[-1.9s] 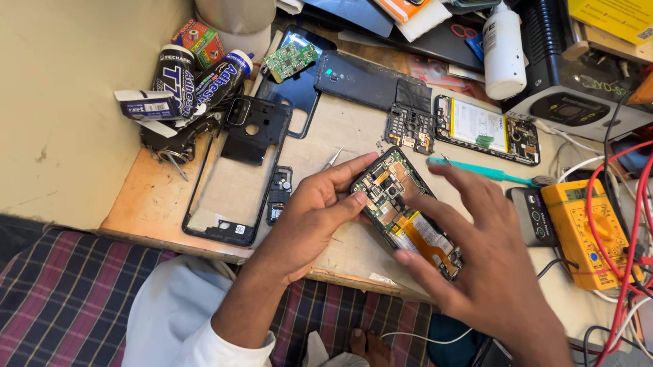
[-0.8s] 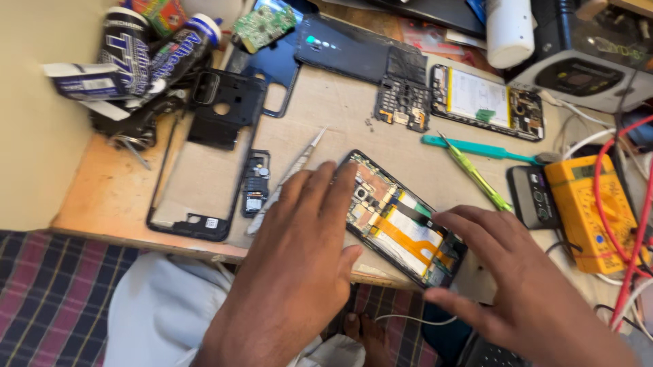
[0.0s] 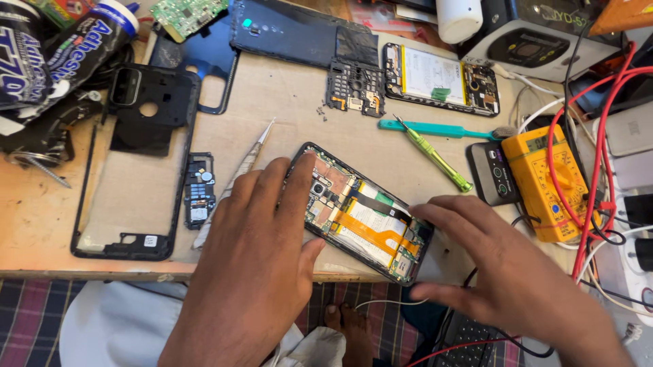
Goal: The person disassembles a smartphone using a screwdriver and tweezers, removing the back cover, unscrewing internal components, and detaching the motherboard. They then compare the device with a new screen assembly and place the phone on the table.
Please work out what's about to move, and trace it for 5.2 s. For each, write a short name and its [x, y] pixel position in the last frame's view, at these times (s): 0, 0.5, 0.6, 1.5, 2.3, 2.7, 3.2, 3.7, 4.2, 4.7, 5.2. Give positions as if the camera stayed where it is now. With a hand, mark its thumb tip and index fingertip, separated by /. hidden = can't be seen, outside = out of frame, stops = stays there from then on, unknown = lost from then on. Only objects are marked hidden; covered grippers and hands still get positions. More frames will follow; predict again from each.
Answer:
opened smartphone with orange flex cable: [362, 214] [330, 252] [327, 254] [327, 250] [339, 191] [342, 204] [316, 201] [352, 229] [397, 265] [380, 250] [381, 257]
left hand: [319, 247]/[299, 159] [334, 304]/[347, 290] [320, 298]/[341, 289] [306, 276]/[323, 292] [316, 215]/[348, 221] [267, 184]/[378, 148] [242, 193]/[315, 128] [298, 226]/[373, 181] [339, 256]/[425, 199] [321, 225]/[395, 199] [332, 225]/[391, 212]
right hand: [416, 289]/[419, 207] [379, 359]/[378, 306] [397, 356]/[383, 324] [370, 348]/[345, 337] [411, 284]/[410, 240] [397, 261]/[377, 213] [371, 313]/[396, 254] [514, 208]/[444, 186] outside [416, 246]/[408, 220] [376, 250]/[365, 215]

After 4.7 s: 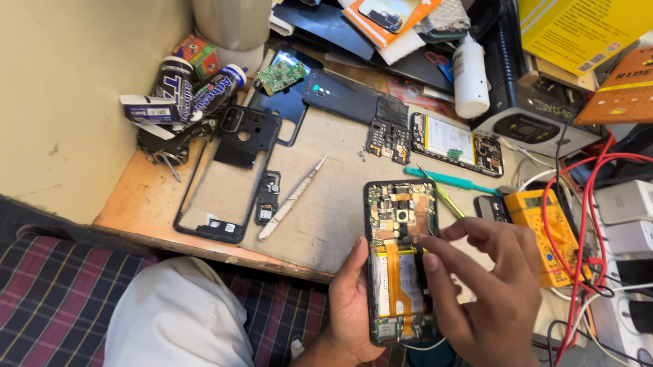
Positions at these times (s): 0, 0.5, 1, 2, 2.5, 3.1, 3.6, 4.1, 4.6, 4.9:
opened smartphone with orange flex cable: [401, 262] [400, 269] [403, 274] [414, 288] [422, 291] [410, 288] [414, 297] [416, 282] [412, 230] [412, 225]
left hand: [357, 235]/[416, 224] [363, 239]/[411, 235] [369, 240]/[417, 242] [382, 242]/[434, 259] [386, 246]/[442, 273] [376, 244]/[450, 260] [375, 250]/[447, 277] [380, 235]/[449, 247] [401, 226]/[387, 179] [396, 226]/[359, 159]
right hand: [431, 254]/[426, 232] [400, 253]/[395, 223] [412, 259]/[405, 230] [412, 253]/[427, 238] [454, 245]/[518, 236] [494, 196]/[519, 192] [492, 261]/[462, 253] unknown

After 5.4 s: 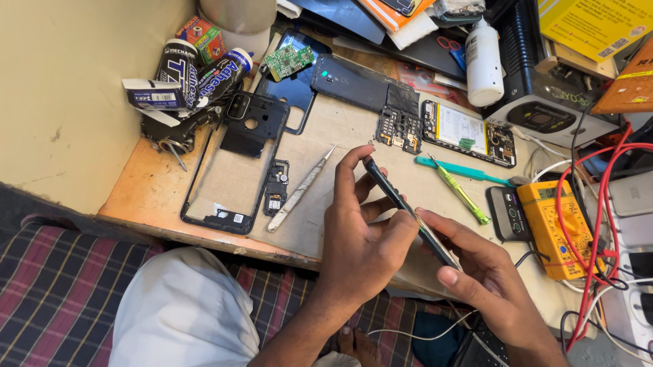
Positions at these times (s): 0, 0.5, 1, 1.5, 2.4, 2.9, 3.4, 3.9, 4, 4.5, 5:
opened smartphone with orange flex cable: [412, 216] [411, 215] [416, 217] [424, 225] [422, 217] [441, 201] [459, 193] [458, 199] [439, 215] [416, 243] [415, 235]
white-backed phone screen: hidden hidden hidden hidden [395, 236] [395, 219] [384, 215] [361, 214] [352, 211] [300, 203] [379, 238]
left hand: [404, 215]/[373, 149] [395, 216]/[370, 147] [364, 188]/[371, 152] [368, 196]/[382, 164] [358, 196]/[378, 157] [412, 224]/[412, 209] [386, 214]/[396, 196] [361, 201]/[373, 176] [354, 196]/[365, 174] [304, 181]/[320, 168] [382, 215]/[392, 199]
right hand: [444, 275]/[425, 220] [433, 274]/[418, 217] [449, 275]/[424, 218] [441, 280]/[425, 219] [453, 269]/[427, 214] [480, 249]/[445, 215] [509, 229]/[460, 205] [479, 255]/[463, 201] [470, 269]/[453, 214] [456, 294]/[434, 226] [440, 266]/[435, 225]

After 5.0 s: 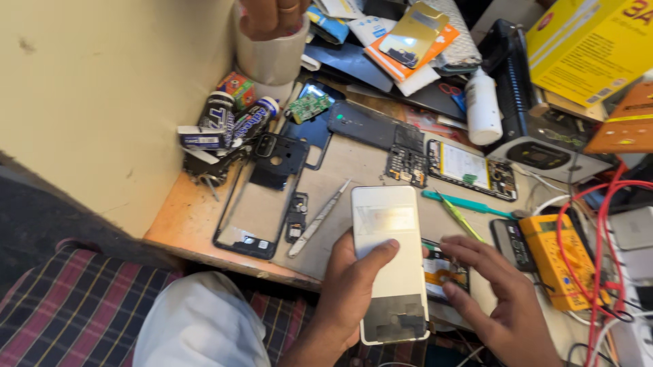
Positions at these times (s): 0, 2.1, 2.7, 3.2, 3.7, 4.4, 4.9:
yellow-backed phone screen assembly: [413, 35] [413, 35] [413, 30] [435, 42] [462, 116] [425, 261] [454, 269]
orange HD+ screen box: [411, 49] [411, 49] [411, 49] [425, 57] [439, 97] stops
left hand: [392, 243]/[402, 230] [378, 243]/[381, 237] [376, 244]/[378, 238] [377, 240]/[378, 233] [387, 234]/[392, 212] [406, 261]/[420, 243] [424, 278]/[436, 260]
right hand: [447, 293]/[442, 255] outside [403, 41]/[421, 60] [443, 40]/[451, 56] [503, 136]/[499, 143] [446, 292]/[459, 222] [512, 287]/[443, 254]

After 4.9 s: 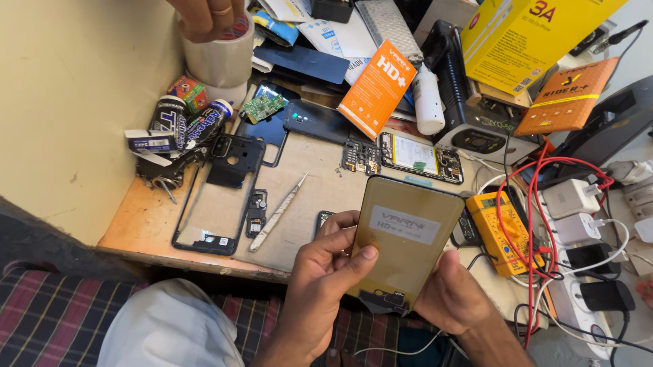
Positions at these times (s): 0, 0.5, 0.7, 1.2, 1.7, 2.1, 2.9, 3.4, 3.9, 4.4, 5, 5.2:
opened smartphone with orange flex cable: [324, 222] [324, 222] [324, 222] [383, 248] [376, 223] [378, 213] [358, 192] [346, 210] [372, 213] stops
yellow-backed phone screen assembly: [400, 245] [547, 197] [489, 210] [506, 205] [516, 208] [495, 215] [468, 216] [436, 205] [423, 210] stops
left hand: [373, 255]/[384, 238] [349, 282]/[344, 204] [340, 284]/[341, 198] [362, 284]/[349, 199] [371, 192]/[348, 156] [359, 166]/[340, 156] [355, 145]/[325, 118] [330, 191]/[332, 132] [374, 195]/[364, 133] [377, 203]/[368, 134] [369, 206]/[364, 137] [369, 204]/[364, 137]
right hand: [454, 257]/[396, 236] [591, 238]/[514, 177] [489, 234]/[475, 190] [528, 230]/[491, 191] [552, 222]/[500, 182] [548, 212]/[477, 185] [519, 219]/[445, 186] [409, 250]/[449, 207] [407, 245]/[428, 204] [407, 249]/[431, 203] [401, 253]/[427, 205] [408, 253]/[427, 207]

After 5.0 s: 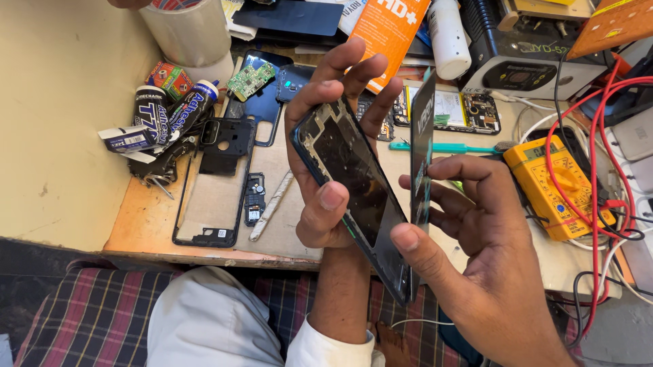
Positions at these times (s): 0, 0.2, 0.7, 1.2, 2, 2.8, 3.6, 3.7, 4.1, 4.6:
opened smartphone with orange flex cable: [356, 199] [355, 198] [347, 199] [347, 202] [373, 197] [411, 184] [417, 182] [417, 182] [423, 182] [409, 191]
yellow-backed phone screen assembly: [420, 178] [424, 183] [420, 184] [413, 184] [403, 186] hidden hidden hidden hidden hidden
left hand: [342, 186]/[335, 95] [344, 183]/[337, 95] [334, 190]/[331, 96] [334, 190]/[331, 96] [381, 178]/[370, 107] [440, 131]/[398, 95] [441, 125]/[389, 91] [443, 126]/[391, 91] [452, 131]/[395, 92] [385, 146]/[394, 120]
right hand: [403, 235]/[435, 171] [411, 236]/[436, 174] [408, 231]/[431, 172] [401, 238]/[426, 178] [396, 241]/[415, 177] [451, 178]/[418, 165] [459, 169]/[413, 172] [459, 169]/[413, 171] [468, 170]/[413, 166] [446, 201]/[419, 187]

